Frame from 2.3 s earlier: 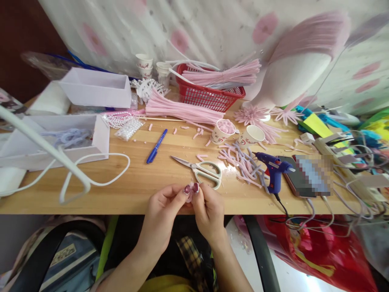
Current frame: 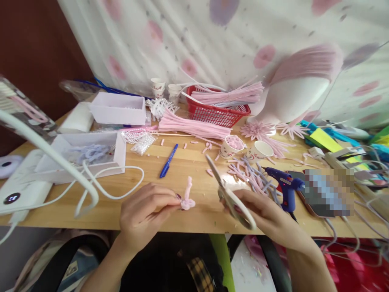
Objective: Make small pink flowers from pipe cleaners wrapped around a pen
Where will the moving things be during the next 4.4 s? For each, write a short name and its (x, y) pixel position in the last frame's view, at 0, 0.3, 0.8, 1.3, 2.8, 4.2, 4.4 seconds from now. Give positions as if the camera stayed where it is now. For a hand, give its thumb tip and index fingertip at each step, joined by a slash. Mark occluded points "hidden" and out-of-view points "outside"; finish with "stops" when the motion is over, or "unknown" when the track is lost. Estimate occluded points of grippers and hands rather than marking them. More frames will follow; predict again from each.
small pink pipe cleaner flower: (188, 203) (191, 201) (200, 203) (201, 198) (212, 174) hidden hidden
white-handled scissors: (229, 195) (235, 206) (213, 217) (217, 208) (220, 194) stops
left hand: (179, 203)/(183, 204) (180, 198)/(186, 201) (188, 204)/(199, 205) (188, 195)/(198, 197) (207, 172)/(208, 170) (201, 205)/(213, 193) (203, 207)/(213, 191)
right hand: (233, 208)/(224, 204) (245, 242)/(224, 208) (212, 260)/(210, 208) (214, 220)/(222, 212) (220, 173)/(217, 182) unknown

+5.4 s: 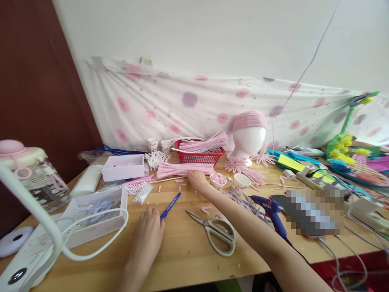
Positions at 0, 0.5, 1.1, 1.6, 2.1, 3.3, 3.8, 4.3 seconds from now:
blue pen: (170, 207) (169, 204) (169, 197) (200, 222) (198, 219) (193, 222) (183, 211) (194, 228)
pink pipe cleaner: hidden (186, 168) (178, 205) (187, 219) (173, 209) (185, 222) (184, 229) (194, 223)
left hand: (158, 218)/(161, 219) (161, 211)/(166, 205) (166, 193)/(170, 196) (190, 225)/(191, 220) (186, 221)/(191, 216) (188, 235)/(179, 222) (183, 220)/(178, 213) (190, 240)/(186, 230)
right hand: (186, 183)/(187, 177) (189, 167)/(190, 164) (202, 178)/(199, 180) (201, 184)/(199, 186) (207, 187)/(208, 191) (195, 190)/(196, 194) (195, 253)/(193, 262) (200, 184)/(203, 193)

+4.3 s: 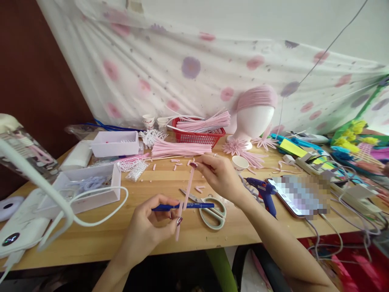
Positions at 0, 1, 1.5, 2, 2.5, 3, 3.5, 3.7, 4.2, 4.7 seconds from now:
blue pen: (183, 207) (199, 217) (186, 205) (173, 188) (181, 204) (162, 186) (177, 200) (177, 195) (175, 200) (174, 203)
pink pipe cleaner: (185, 201) (194, 210) (185, 200) (174, 189) (182, 204) (167, 185) (182, 198) (182, 195) (184, 199) (184, 201)
left hand: (179, 217)/(176, 208) (195, 220)/(190, 213) (185, 212)/(174, 206) (173, 199)/(163, 189) (179, 206)/(175, 204) (163, 191)/(157, 187) (174, 204)/(170, 198) (178, 204)/(158, 178) (180, 205)/(168, 184) (178, 214)/(177, 201)
right hand: (194, 163)/(197, 172) (187, 171)/(189, 180) (200, 160)/(205, 171) (201, 197)/(198, 200) (197, 197)/(197, 205) (189, 206)/(186, 211) (199, 176)/(199, 186) (204, 177)/(200, 182) (201, 180)/(199, 186) (200, 181)/(199, 189)

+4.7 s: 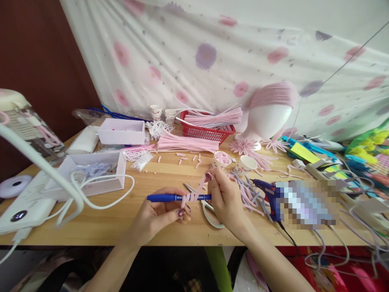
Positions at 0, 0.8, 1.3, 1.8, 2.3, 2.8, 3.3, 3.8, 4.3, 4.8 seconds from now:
blue pen: (181, 198) (176, 206) (179, 192) (181, 196) (166, 190) (163, 193) (169, 195) (172, 193) (184, 209) (189, 209)
pink pipe cleaner: (191, 197) (189, 203) (186, 194) (188, 197) (177, 186) (174, 187) (179, 194) (181, 191) (194, 205) (196, 205)
left hand: (185, 210)/(184, 196) (185, 215)/(187, 199) (181, 197)/(185, 193) (182, 200)/(179, 208) (172, 192)/(174, 186) (176, 194)/(175, 195) (178, 195)/(179, 209) (178, 195)/(180, 192) (188, 211)/(191, 209) (185, 216)/(196, 211)
right hand: (209, 178)/(207, 186) (206, 177)/(204, 187) (207, 176)/(203, 181) (207, 176)/(209, 188) (192, 199)/(187, 210) (185, 202)/(177, 207) (200, 195)/(192, 201) (188, 200)/(185, 214) (198, 197)/(203, 220) (197, 197)/(204, 214)

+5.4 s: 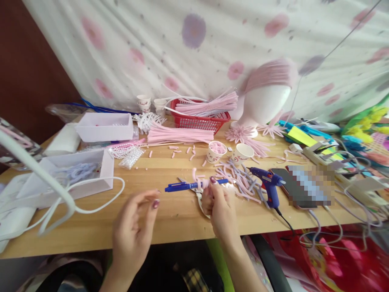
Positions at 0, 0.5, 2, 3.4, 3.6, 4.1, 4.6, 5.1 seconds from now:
blue pen: (196, 185) (191, 199) (146, 180) stops
pink pipe cleaner: (203, 183) (195, 198) (197, 209) (192, 204) (194, 202) (189, 208) (188, 210) (187, 217)
left hand: (158, 206)/(159, 197) (187, 203)/(187, 197) (196, 211)/(203, 202) (191, 208)/(191, 206) (190, 207)/(193, 207) (185, 205)/(190, 205) (186, 207)/(188, 206) (186, 214)/(189, 218)
right hand: (208, 178)/(210, 198) (206, 194)/(197, 208) (198, 208)/(190, 222) (199, 206)/(190, 207) (200, 205)/(194, 207) (190, 213)/(193, 219) (191, 218)/(191, 222) (191, 213)/(194, 207)

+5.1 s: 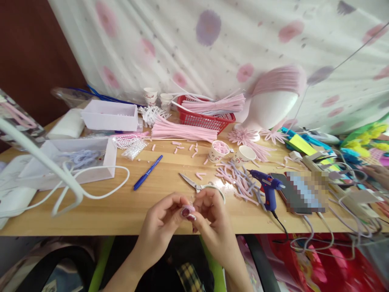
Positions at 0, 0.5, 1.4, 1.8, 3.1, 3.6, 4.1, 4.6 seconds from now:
pink pipe cleaner: (189, 210) (187, 206) (180, 196) (183, 197) (180, 207) (184, 200) (184, 194) (185, 205)
left hand: (189, 207)/(191, 211) (188, 200)/(189, 209) (178, 195)/(180, 198) (182, 197)/(185, 191) (179, 199)/(175, 212) (183, 193)/(178, 200) (182, 186)/(175, 192) (183, 199)/(177, 204)
right hand: (193, 207)/(196, 202) (191, 200)/(189, 213) (203, 189)/(200, 204) (179, 204)/(181, 216) (190, 211)/(191, 225) (188, 206)/(190, 213) (187, 204)/(188, 194) (189, 204)/(185, 229)

